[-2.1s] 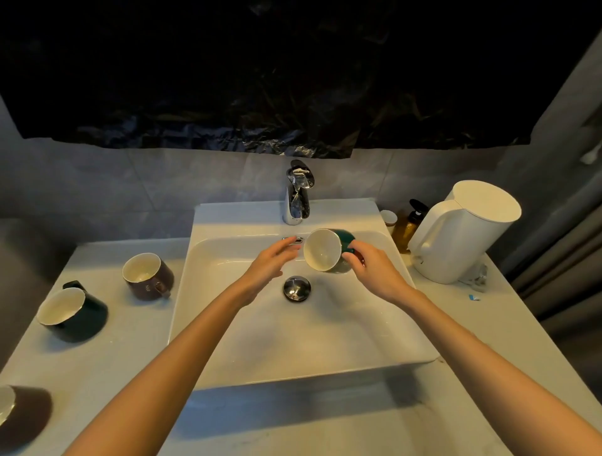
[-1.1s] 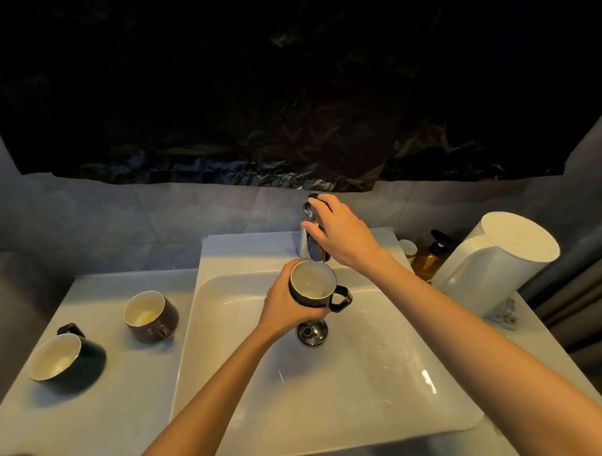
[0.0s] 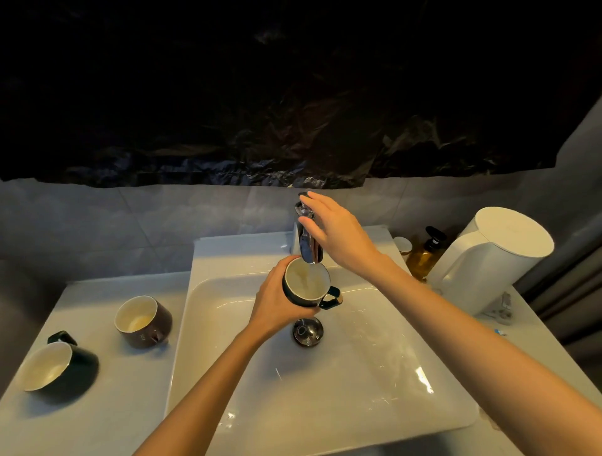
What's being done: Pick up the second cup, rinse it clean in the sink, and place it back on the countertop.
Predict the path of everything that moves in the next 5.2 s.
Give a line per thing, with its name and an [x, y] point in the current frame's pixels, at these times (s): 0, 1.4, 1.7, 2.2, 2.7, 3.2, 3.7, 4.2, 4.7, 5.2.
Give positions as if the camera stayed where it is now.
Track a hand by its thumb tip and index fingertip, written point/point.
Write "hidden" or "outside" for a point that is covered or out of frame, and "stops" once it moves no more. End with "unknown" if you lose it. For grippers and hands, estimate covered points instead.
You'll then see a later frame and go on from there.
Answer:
dark green mug with white interior: [308, 285] [299, 281] [303, 297] [296, 305] [296, 304] [296, 306] [288, 299] [295, 297] [294, 299] [300, 306]
left hand: [323, 308]/[302, 258] [290, 301]/[303, 297] [286, 306]/[292, 306] [284, 307]/[287, 314] [280, 303]/[281, 313] [280, 306]/[284, 310] [275, 303]/[280, 308] [281, 297]/[284, 304] [277, 297]/[282, 304] [286, 289]/[293, 307]
right hand: [302, 216]/[302, 193] [302, 304]/[298, 299] [315, 324]/[300, 319] [316, 314]/[289, 296] [319, 322]/[306, 318] [318, 326]/[293, 309] [314, 334]/[291, 310] [308, 309]/[295, 296] [291, 322]/[291, 308] [306, 304]/[303, 297]

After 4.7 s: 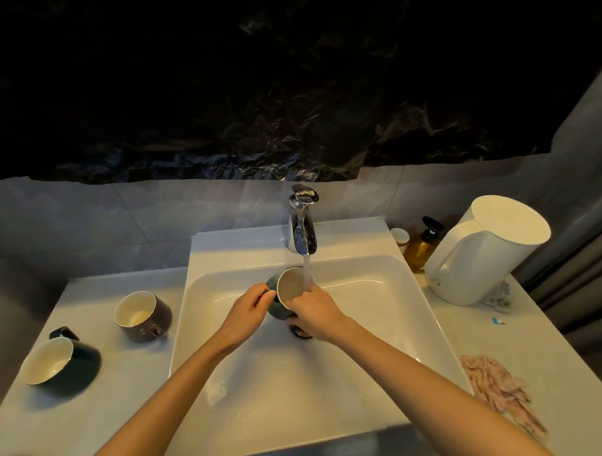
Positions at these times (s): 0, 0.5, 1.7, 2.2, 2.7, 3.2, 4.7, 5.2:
dark green mug with white interior: [290, 291] [296, 298] [293, 306] [291, 300] [294, 303] [290, 305] [294, 298] [294, 299]
left hand: [272, 289]/[278, 297] [281, 281]/[289, 299] [282, 293]/[289, 305] [272, 299]/[270, 314] [269, 301]/[265, 322] [289, 307]/[289, 306] [284, 298]/[281, 284] [280, 302]/[281, 275]
right hand: [288, 314]/[287, 301] [302, 296]/[300, 289] [301, 261]/[293, 278] [299, 258]/[288, 272] [284, 277]/[286, 283] [295, 303]/[285, 281] [310, 270]/[303, 277] [306, 270]/[293, 277]

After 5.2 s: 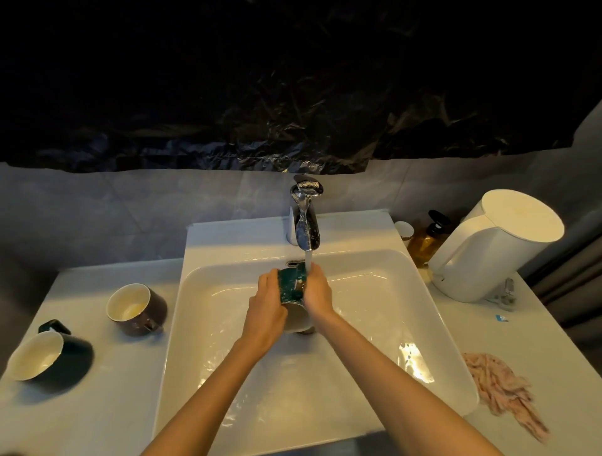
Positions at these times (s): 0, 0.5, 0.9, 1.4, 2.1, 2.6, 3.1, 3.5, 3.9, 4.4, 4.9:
dark green mug with white interior: [294, 295] [286, 288] [283, 290] [284, 291] [272, 285] [277, 291] [311, 297] [315, 295] [321, 296] [316, 298] [315, 281]
left hand: [279, 298]/[281, 270] [281, 298]/[273, 261] [274, 316]/[273, 266] [295, 286]/[280, 267] [284, 272]/[255, 261] [290, 276]/[259, 270] [305, 282]/[305, 262] [308, 260]/[318, 265] [318, 260]/[319, 254] [308, 262]/[315, 265] [294, 256]/[298, 251]
right hand: [307, 264]/[293, 272] [302, 268]/[286, 275] [300, 270]/[300, 268] [298, 266]/[297, 271] [289, 245]/[289, 249] [295, 259]/[294, 274] [322, 258]/[316, 285] [335, 256]/[327, 282] [340, 261]/[332, 284] stops

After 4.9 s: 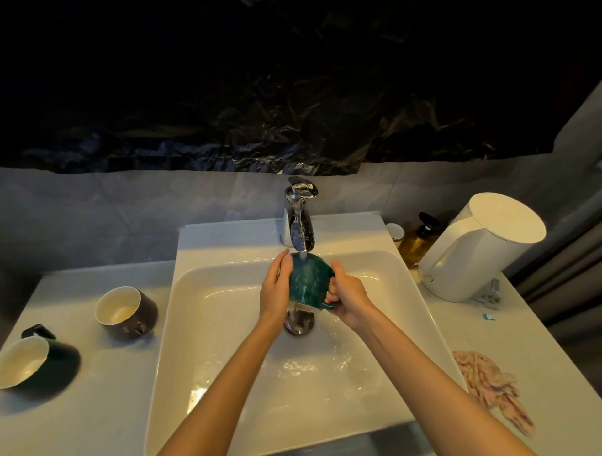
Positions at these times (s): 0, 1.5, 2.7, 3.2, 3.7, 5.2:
dark green mug with white interior: [309, 281] [309, 290] [287, 299] [291, 311] [312, 320] [69, 413]
left hand: [288, 257]/[292, 252] [287, 270]/[287, 274] [274, 299]/[270, 276] [275, 310]/[278, 300] [307, 324]/[299, 307] outside/[12, 395]
right hand: [333, 265]/[329, 283] [324, 273]/[331, 298] [342, 250]/[338, 240] [309, 303]/[316, 328] [320, 352]/[311, 331] [107, 388]/[106, 425]

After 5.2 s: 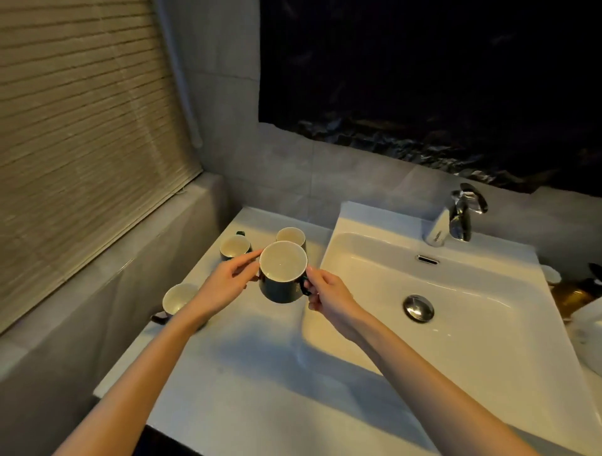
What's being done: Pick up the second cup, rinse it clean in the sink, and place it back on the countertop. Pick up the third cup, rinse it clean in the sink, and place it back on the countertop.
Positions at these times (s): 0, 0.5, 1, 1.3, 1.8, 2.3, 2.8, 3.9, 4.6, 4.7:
dark green mug with white interior: [283, 271] [235, 296] [229, 300] stops
brown mug with white interior: [291, 238] [291, 238] [291, 238] [291, 238] [288, 246] [290, 231] [376, 264] [437, 268] stops
chrome faucet lever: [473, 197] [473, 197] [473, 197] [473, 197] [473, 197] [473, 197] [473, 197] [461, 191] stops
left hand: [257, 261]/[265, 245] [223, 287]/[228, 276] [217, 289]/[223, 278] [223, 271]/[229, 261] [257, 237]/[264, 227] [274, 219]/[272, 219] [370, 250]/[370, 249] [438, 254]/[427, 248] [433, 256]/[427, 250] [432, 256]/[427, 249]
right hand: [308, 266]/[302, 286] [251, 296]/[245, 308] [241, 302]/[236, 317] [266, 279]/[274, 278] [294, 257]/[289, 259] [299, 239]/[294, 247] [404, 266]/[400, 281] [458, 187]/[461, 193] [465, 180]/[465, 190] [465, 179]/[466, 190]

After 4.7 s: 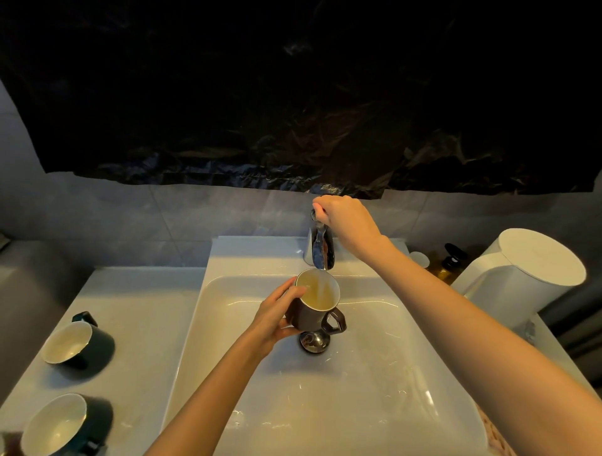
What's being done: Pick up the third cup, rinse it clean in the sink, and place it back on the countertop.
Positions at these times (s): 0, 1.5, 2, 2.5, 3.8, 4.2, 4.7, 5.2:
brown mug with white interior: [314, 300] [302, 301] [305, 296] [304, 303] stops
left hand: [306, 289]/[302, 279] [303, 284]/[296, 270] [298, 284]/[289, 271] [304, 287]/[295, 272] [296, 289]/[281, 283] [293, 289]/[289, 280] [296, 288]/[291, 277] [304, 284]/[297, 277]
right hand: [316, 200]/[323, 208] [324, 327]/[314, 318] [289, 321]/[286, 309] [315, 320]/[319, 309] [297, 330]/[291, 323] [301, 328]/[302, 319] [307, 317]/[315, 313] [304, 328]/[313, 316]

